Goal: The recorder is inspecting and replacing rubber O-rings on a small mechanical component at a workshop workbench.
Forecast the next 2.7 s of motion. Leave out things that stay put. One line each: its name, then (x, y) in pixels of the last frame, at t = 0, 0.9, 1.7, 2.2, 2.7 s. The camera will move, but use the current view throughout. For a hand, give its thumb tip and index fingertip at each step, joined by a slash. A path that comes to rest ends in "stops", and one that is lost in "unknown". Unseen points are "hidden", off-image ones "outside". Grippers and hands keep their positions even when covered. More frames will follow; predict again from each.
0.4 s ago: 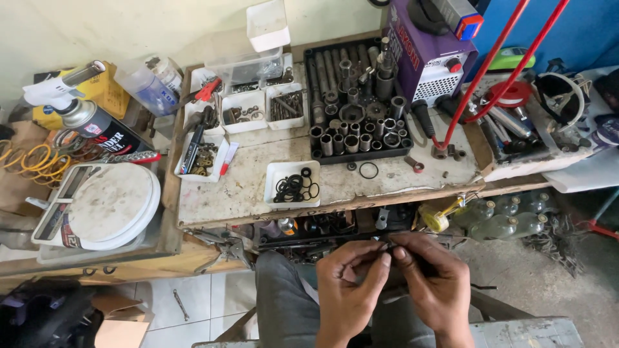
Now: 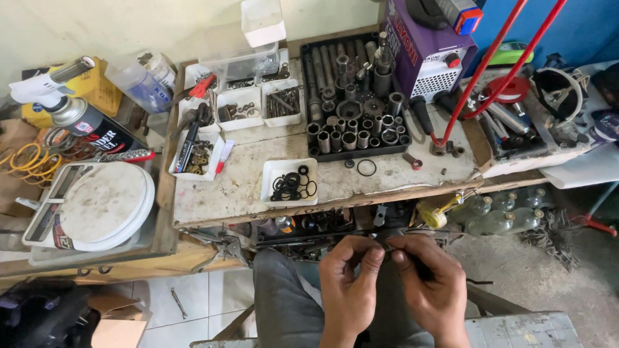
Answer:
dark metal mechanical component: (399, 265) (415, 270) (460, 285) (436, 274) (398, 272)
left hand: (383, 252)/(383, 252) (324, 218)/(323, 212) (364, 179)/(370, 167) (371, 238)/(382, 217) (376, 260)/(381, 245)
right hand: (396, 258)/(392, 245) (397, 253)/(391, 240) (451, 258)/(444, 249) (431, 261)/(432, 246) (409, 264)/(401, 247)

